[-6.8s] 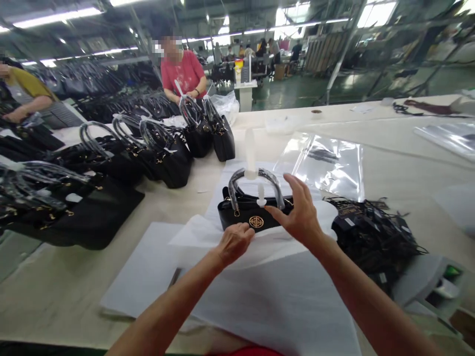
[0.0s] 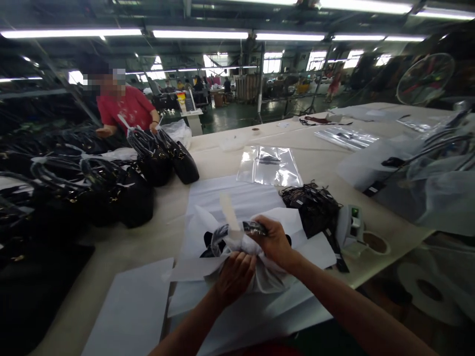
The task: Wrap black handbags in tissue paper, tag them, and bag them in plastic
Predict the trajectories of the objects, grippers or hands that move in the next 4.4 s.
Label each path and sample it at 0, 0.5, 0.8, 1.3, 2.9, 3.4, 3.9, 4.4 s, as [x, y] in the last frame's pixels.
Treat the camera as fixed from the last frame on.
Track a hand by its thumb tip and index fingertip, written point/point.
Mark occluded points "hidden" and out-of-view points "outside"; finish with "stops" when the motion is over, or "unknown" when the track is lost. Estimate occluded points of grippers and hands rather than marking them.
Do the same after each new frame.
black handbag with gold emblem: [245, 247] [238, 231] [238, 230] [238, 233] [244, 227] [243, 229] [240, 229] [235, 227]
large white tissue wrap: [263, 269] [247, 241] [252, 234] [254, 233] [260, 234] [254, 235] [253, 232] [247, 231]
left hand: [250, 268]/[256, 259] [251, 248]/[258, 239] [250, 250]/[257, 241] [248, 252]/[257, 238] [250, 249]/[253, 237] [248, 251]/[253, 239] [246, 251]/[252, 240] [246, 249]/[252, 236]
right hand: [246, 231]/[249, 232] [260, 208]/[264, 198] [256, 244]/[244, 235] [258, 249]/[249, 238] [357, 258]/[360, 266] [256, 239]/[256, 245] [248, 230]/[252, 242] [246, 229]/[252, 240]

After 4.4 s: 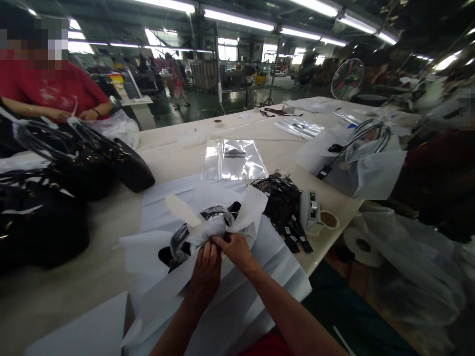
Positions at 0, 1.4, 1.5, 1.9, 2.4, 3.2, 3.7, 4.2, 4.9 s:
black handbag with gold emblem: [200, 240] [200, 242] [200, 243] [201, 242] [203, 241] [208, 242] [212, 245] stops
large white tissue wrap: [215, 242] [235, 231] [237, 232] [237, 233] [237, 233] [239, 233] [230, 252] stops
black hang tag: hidden hidden hidden hidden hidden [302, 194] [294, 221] [286, 225] [245, 266]
left hand: [216, 262]/[222, 245] [219, 264]/[224, 251] [219, 264]/[223, 250] [218, 264]/[224, 250] [221, 263]/[225, 250] [230, 265]/[237, 251] [285, 259]/[282, 247] [274, 264]/[275, 264] [250, 276]/[254, 281]
right hand: [215, 239]/[223, 249] [281, 214]/[289, 210] [281, 214]/[290, 209] [281, 215]/[292, 209] [284, 211]/[288, 209] [308, 190]/[308, 190] [299, 214]/[294, 211] [290, 218]/[285, 215] [265, 270]/[260, 254]

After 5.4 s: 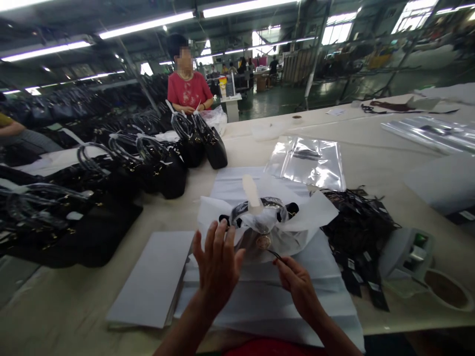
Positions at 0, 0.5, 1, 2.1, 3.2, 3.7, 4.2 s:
large white tissue wrap: [275, 237] [264, 238] [276, 240] stops
black hang tag: [285, 265] hidden hidden hidden [251, 284] [259, 267] [263, 269]
left hand: [240, 247]/[237, 233] [250, 268]/[253, 261] [239, 220]/[237, 218] [238, 228]/[239, 232] [238, 255]/[241, 259] [232, 256]/[237, 262] [245, 264]/[243, 272]
right hand: [278, 261]/[273, 268] [257, 238]/[256, 245] [242, 225]/[242, 232] [245, 233]/[246, 238] [245, 252]/[251, 255] [246, 248]/[253, 251] [268, 275]/[261, 270]

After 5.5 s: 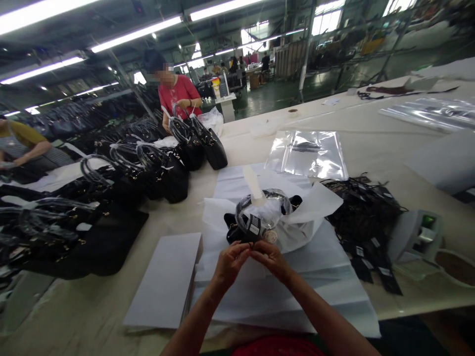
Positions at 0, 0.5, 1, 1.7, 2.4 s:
black handbag with gold emblem: [261, 222] [261, 222] [261, 222] [268, 221] [272, 229]
large white tissue wrap: [282, 232] [282, 232] [282, 232] [276, 236] [277, 245]
black hang tag: [255, 226] [255, 232] [267, 280] [287, 273] hidden
left hand: [249, 251]/[254, 248] [243, 254]/[248, 252] [271, 320]/[274, 296] [253, 207]/[253, 201] [289, 185]/[279, 182]
right hand: [252, 251]/[257, 258] [255, 245]/[261, 250] [257, 242]/[262, 250] [270, 247]/[278, 250] [280, 275]/[277, 276]

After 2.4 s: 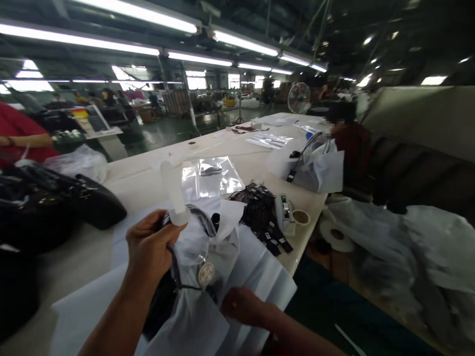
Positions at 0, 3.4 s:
large white tissue wrap: [204, 282] [192, 261]
left hand: [187, 220]/[178, 220] outside
right hand: [224, 310]/[223, 313] outside

